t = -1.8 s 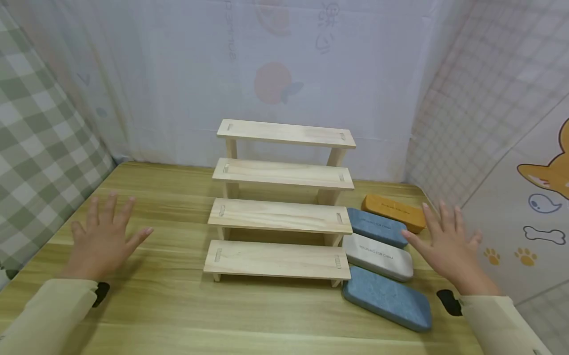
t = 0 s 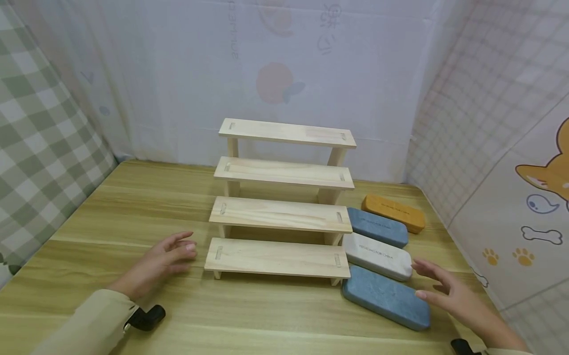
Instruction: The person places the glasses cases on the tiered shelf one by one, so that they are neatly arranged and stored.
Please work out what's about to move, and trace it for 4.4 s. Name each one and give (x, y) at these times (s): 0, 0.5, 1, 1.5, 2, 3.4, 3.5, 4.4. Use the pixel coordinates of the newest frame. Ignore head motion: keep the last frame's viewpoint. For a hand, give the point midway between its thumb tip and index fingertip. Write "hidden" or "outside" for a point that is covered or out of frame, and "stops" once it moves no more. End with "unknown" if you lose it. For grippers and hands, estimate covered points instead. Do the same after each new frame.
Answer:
blue glasses case: (387, 297) (387, 297) (387, 297) (387, 297) (386, 296) (414, 280) (416, 275) (396, 199)
left hand: (196, 241) (207, 247) (214, 246) (217, 247) stops
right hand: (424, 276) (423, 285) (419, 296) (414, 305) (414, 305) (442, 286) (446, 282) (427, 205)

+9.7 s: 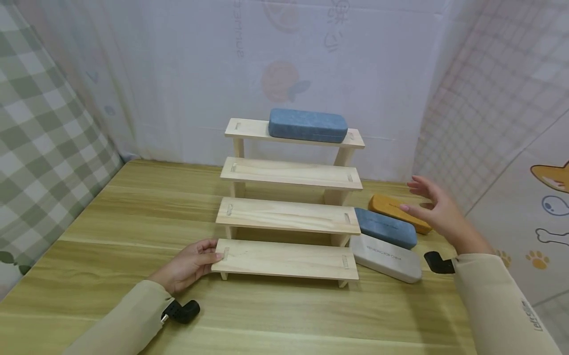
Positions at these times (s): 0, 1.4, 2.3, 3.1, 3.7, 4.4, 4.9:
white glasses case: (387, 258) (387, 258) (387, 258) (395, 252) (421, 234) (413, 206) (413, 197)
right hand: (415, 190) (419, 262) (413, 267) (426, 261) (453, 244) (447, 216) (444, 206)

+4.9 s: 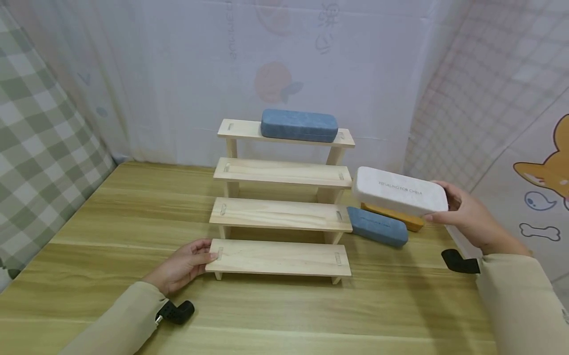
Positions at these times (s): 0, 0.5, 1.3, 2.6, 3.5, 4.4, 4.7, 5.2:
white glasses case: (401, 193) (383, 179) (350, 165) (303, 164) (297, 165) stops
right hand: (432, 202) (414, 188) (380, 172) (332, 168) (327, 165) (326, 166) (329, 164) (357, 166)

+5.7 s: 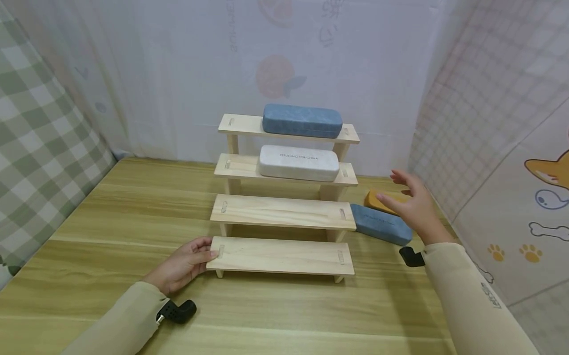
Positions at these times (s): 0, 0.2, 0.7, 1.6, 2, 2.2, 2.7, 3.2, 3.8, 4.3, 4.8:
blue glasses case: (381, 225) (381, 225) (381, 225) (381, 225) (381, 224) (381, 224) (381, 224) (382, 223) (384, 223) (390, 217) (399, 216)
right hand: (391, 181) (398, 189) (407, 206) (410, 223) (409, 227) (408, 230) (407, 232) (406, 233) (409, 230) (417, 223) (430, 223)

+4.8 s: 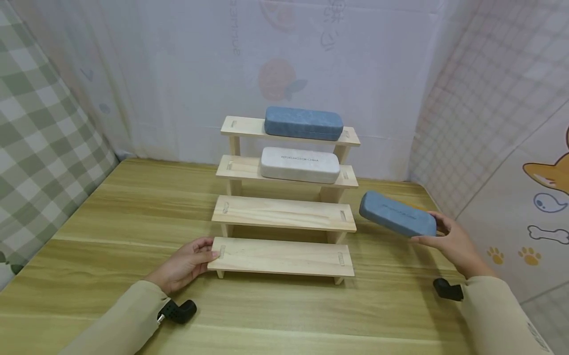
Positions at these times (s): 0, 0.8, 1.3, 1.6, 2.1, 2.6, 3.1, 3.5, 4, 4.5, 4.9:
blue glasses case: (398, 216) (406, 219) (396, 220) (382, 220) (357, 215) (332, 210) (316, 208) (306, 207) (300, 208) stops
right hand: (430, 225) (440, 228) (429, 230) (417, 229) (390, 221) (366, 214) (348, 212) (337, 210) (329, 208) stops

